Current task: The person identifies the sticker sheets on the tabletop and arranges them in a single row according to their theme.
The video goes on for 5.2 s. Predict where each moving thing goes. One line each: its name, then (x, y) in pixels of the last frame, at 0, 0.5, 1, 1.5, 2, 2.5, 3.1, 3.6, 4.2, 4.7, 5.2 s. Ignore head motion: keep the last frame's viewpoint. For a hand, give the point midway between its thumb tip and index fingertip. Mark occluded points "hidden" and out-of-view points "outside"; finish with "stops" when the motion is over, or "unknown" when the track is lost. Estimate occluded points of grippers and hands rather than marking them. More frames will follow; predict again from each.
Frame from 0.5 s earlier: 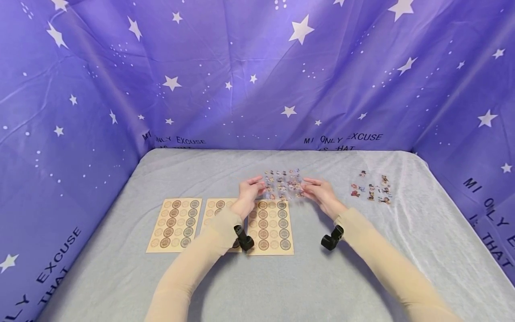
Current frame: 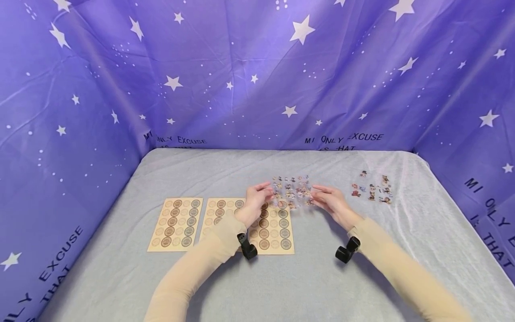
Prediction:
clear sheet densely filled with cartoon stickers: (291, 193) (302, 202) (310, 210) (315, 217) (318, 222) (319, 223) stops
left hand: (275, 188) (285, 196) (293, 204) (297, 210) (301, 213) (302, 216) (300, 216) (307, 211) (319, 201) (332, 197) (343, 194)
right hand: (319, 192) (331, 200) (336, 209) (342, 216) (345, 220) (345, 224) (348, 225) (358, 216) (376, 206) (389, 200) (400, 193)

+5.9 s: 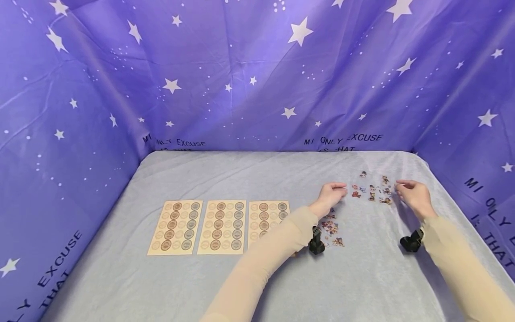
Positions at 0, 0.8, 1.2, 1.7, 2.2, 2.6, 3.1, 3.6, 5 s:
clear sheet with sparse cartoon stickers: (371, 188) (371, 188) (371, 187) (371, 188) (369, 190) (367, 192) (371, 201) (374, 211) (371, 225)
left hand: (352, 188) (352, 187) (355, 187) (357, 188) (352, 192) (352, 198) (355, 204) (357, 214) (356, 229)
right hand: (404, 183) (401, 180) (398, 183) (395, 188) (393, 189) (394, 191) (400, 199) (403, 209) (398, 221)

